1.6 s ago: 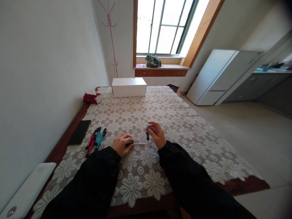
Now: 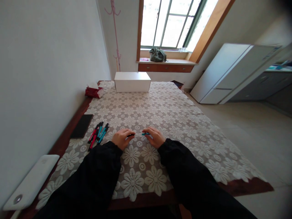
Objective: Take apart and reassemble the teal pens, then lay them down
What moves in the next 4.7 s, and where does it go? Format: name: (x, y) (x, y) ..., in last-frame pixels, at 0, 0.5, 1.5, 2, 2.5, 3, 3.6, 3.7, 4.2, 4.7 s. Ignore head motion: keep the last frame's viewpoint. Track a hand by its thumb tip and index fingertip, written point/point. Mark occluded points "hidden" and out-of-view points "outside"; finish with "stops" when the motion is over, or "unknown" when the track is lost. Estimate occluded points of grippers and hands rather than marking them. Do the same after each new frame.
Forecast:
teal pen: (146, 134) (146, 134) (142, 138) (144, 137) (142, 137) (141, 139) (140, 136) (140, 137) stops
left hand: (134, 136)/(135, 136) (132, 135)/(133, 136) (136, 138)/(137, 138) (136, 139)/(137, 136) (138, 139)/(136, 138) (139, 140)/(136, 139) (137, 138)/(136, 136) stops
right hand: (146, 135)/(142, 133) (146, 134)/(140, 133) (141, 140)/(138, 137) (141, 138)/(139, 138) (140, 139)/(140, 140) (140, 140)/(139, 140) (140, 139)/(138, 136) (141, 140)/(139, 137) (140, 139)/(137, 139) (139, 138)/(138, 139)

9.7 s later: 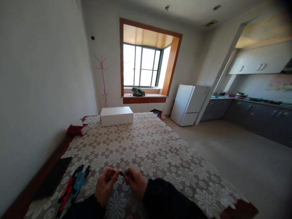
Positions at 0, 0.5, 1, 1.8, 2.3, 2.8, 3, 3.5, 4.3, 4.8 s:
teal pen: (124, 175) (124, 175) (124, 174) (124, 177) (124, 178) (128, 178) (129, 178) (130, 178) (132, 180) (127, 181)
black pen grip section: (120, 173) (120, 174) (120, 173) hidden hidden (120, 176) (118, 174) (114, 172) (117, 180) (118, 185)
thin white pen refill: hidden hidden hidden hidden hidden hidden (122, 176) (121, 175) (129, 163) (129, 165)
left hand: (119, 173)/(118, 175) (120, 174)/(120, 173) (121, 176)/(121, 169) (122, 177)/(120, 178) (120, 176)/(117, 179) (119, 174)/(118, 173) (116, 172)/(115, 171) (112, 171)/(111, 169) (121, 175)/(122, 180) (128, 185)/(127, 189)
right hand: (123, 179)/(124, 179) (124, 177)/(123, 177) (124, 176)/(122, 178) (123, 180)/(123, 183) (123, 180)/(123, 182) (124, 178)/(125, 181) (125, 178)/(125, 182) (124, 179)/(125, 184) (131, 169)/(127, 170) (128, 173)/(127, 173)

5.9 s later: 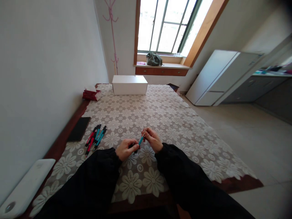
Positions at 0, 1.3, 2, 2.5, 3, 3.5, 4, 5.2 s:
black pen grip section: (131, 146) (131, 146) (131, 145) (131, 145) (131, 145) (131, 145) (131, 141) (126, 131)
left hand: (140, 146)/(139, 151) (141, 146)/(139, 150) (140, 145)/(138, 150) (139, 146)/(138, 149) (140, 146)/(139, 150) (140, 145)/(139, 149) (139, 143)/(138, 144) (125, 131)/(122, 128)
right hand: (145, 132)/(144, 134) (146, 130)/(146, 134) (144, 131)/(144, 134) (144, 132)/(144, 134) (143, 133)/(143, 136) (143, 133)/(143, 135) (139, 137)/(137, 139) (137, 140)/(135, 142)

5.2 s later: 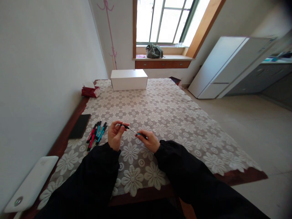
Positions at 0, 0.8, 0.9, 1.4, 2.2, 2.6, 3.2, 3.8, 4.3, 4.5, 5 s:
teal pen: (142, 136) (139, 134) (139, 134) (139, 135) (138, 134) (138, 134) (137, 133) (137, 130) (138, 132) (136, 133) (141, 127)
black pen grip section: (125, 127) (134, 131) (134, 131) (134, 132) (134, 132) (134, 132) (133, 131) (132, 128) (132, 130) (131, 129) (137, 124)
left hand: (125, 127)/(122, 124) (135, 133)/(130, 130) (135, 133)/(131, 130) (136, 134)/(131, 131) (135, 133)/(131, 131) (135, 133)/(130, 131) (133, 132)/(128, 129) (130, 127)/(127, 128) (130, 128)/(128, 129) (129, 126)/(125, 123) (89, 124)/(77, 120)
right hand: (137, 136)/(136, 137) (138, 137)/(138, 134) (138, 137)/(137, 134) (137, 138)/(137, 134) (138, 135)/(138, 137) (139, 133)/(140, 140) (138, 135)/(139, 137) (139, 133)/(138, 132) (140, 135)/(136, 129) (138, 140)/(137, 143) (142, 132)/(147, 140)

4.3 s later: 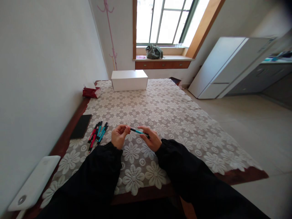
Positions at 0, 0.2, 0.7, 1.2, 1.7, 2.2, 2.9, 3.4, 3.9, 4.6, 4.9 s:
teal pen: (139, 132) (137, 133) (142, 127) (159, 119) (163, 117) (162, 117) (163, 117) stops
black pen grip section: (133, 130) (132, 129) (138, 124) (159, 113) stops
second teal pen: hidden (103, 131) (103, 131) (103, 131) (103, 131) (103, 131) (106, 126) (137, 135) stops
left hand: (131, 128)/(129, 129) (130, 125)/(126, 123) (90, 124)/(79, 120) (91, 124)/(76, 119) (88, 127)/(74, 121) (88, 123)/(87, 120) (109, 127)/(107, 129) (138, 133)/(134, 133) (135, 138)/(134, 136) stops
right hand: (140, 135)/(137, 129) (139, 140)/(138, 143) (142, 132)/(147, 139) (156, 125)/(155, 122) (162, 122)/(163, 119) (161, 122)/(162, 119) (155, 121)/(153, 121) (139, 138)/(137, 134) (142, 136)/(144, 139) (141, 138)/(140, 137) (141, 137)/(141, 136)

